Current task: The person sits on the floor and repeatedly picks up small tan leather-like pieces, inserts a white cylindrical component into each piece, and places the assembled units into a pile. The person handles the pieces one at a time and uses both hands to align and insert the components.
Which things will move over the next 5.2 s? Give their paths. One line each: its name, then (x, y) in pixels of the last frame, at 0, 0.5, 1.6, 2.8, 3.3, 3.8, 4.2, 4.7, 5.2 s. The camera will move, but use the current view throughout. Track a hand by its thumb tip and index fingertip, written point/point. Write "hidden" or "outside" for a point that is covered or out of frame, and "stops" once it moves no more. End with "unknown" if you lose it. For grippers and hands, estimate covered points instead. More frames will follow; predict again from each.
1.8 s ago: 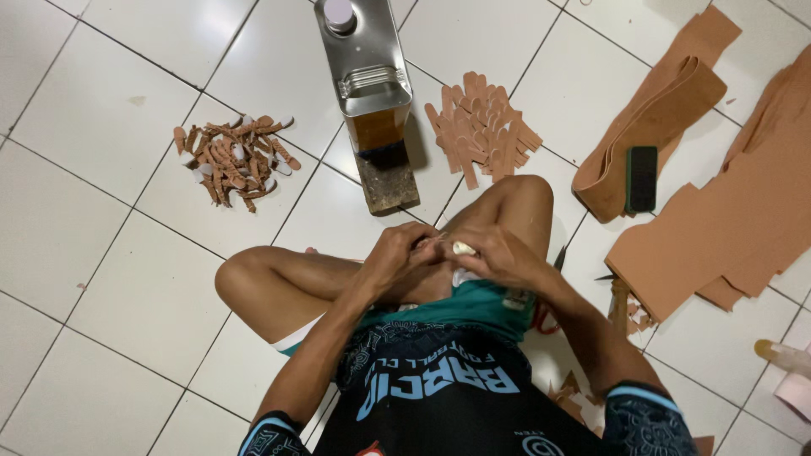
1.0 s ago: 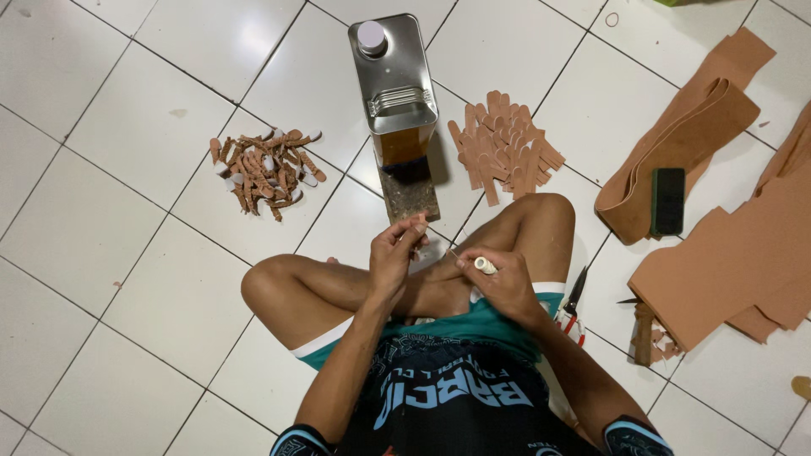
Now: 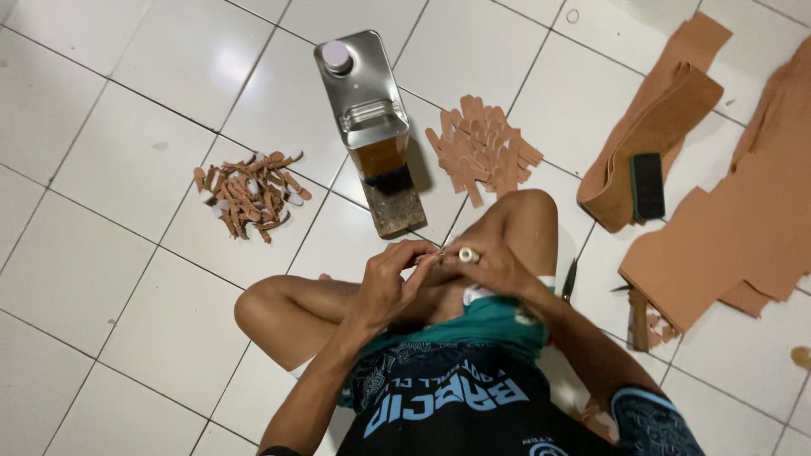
small white cylindrical tool: (469, 256) (466, 251) (440, 241) (452, 274) (436, 257) (438, 273) (460, 269) stops
tan leather strap piece: (438, 255) (424, 240) (410, 231) (372, 219) (377, 242) hidden hidden hidden hidden
left hand: (436, 259)/(434, 249) (423, 247)/(421, 237) (411, 231)/(385, 198) (380, 222)/(366, 215) (373, 233)/(356, 217) (261, 222)/(251, 230) (350, 242)/(346, 237) (364, 239)/(363, 232) (394, 222)/(398, 226)
right hand: (446, 260)/(440, 258) (440, 246)/(430, 236) (432, 248)/(427, 232) (426, 276)/(407, 265) (416, 264)/(410, 270) (425, 278)/(431, 265) (462, 237)/(466, 229) (461, 166)/(466, 166) (407, 222)/(410, 225)

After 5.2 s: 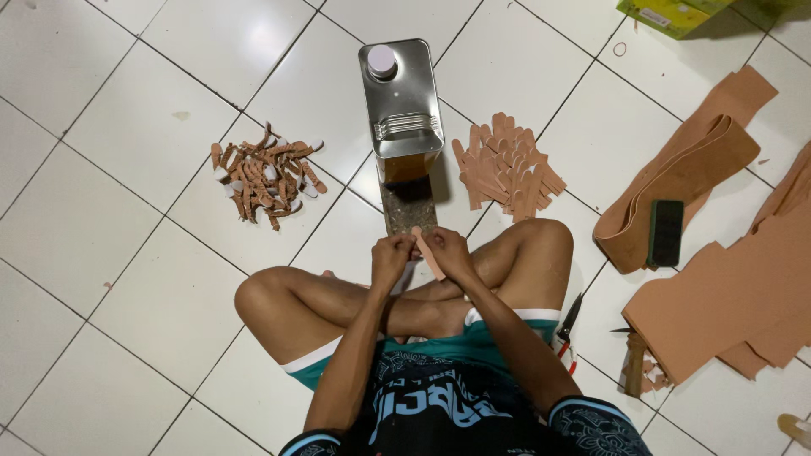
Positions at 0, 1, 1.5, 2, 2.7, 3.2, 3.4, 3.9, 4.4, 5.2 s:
tan leather strap piece: (428, 255) (421, 253) (418, 252) (414, 253) (415, 251) (412, 246) (412, 245) (414, 244) (414, 243) (417, 252)

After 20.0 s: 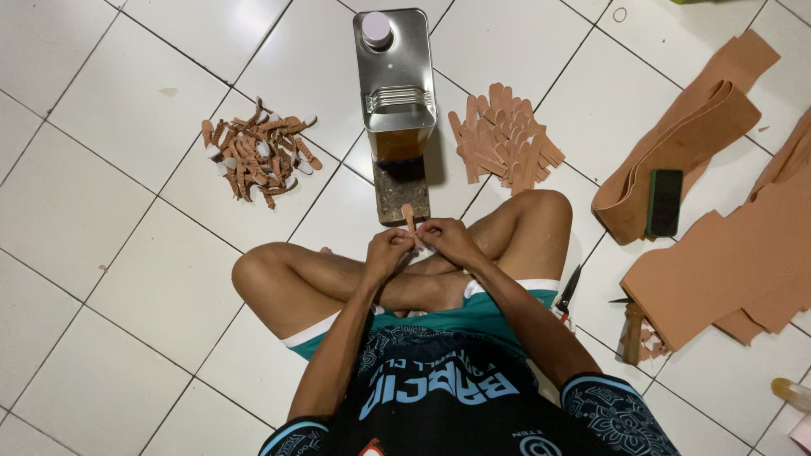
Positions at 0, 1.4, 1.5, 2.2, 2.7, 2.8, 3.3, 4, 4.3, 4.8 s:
left hand: (411, 240)/(411, 240) (411, 242)/(406, 240) (411, 243)/(408, 241) (411, 242)/(414, 243) (410, 242)/(406, 234) (411, 244)/(408, 236) (411, 246)/(410, 244) (412, 248)/(417, 248) (414, 239)/(404, 242) (400, 207)/(398, 213)

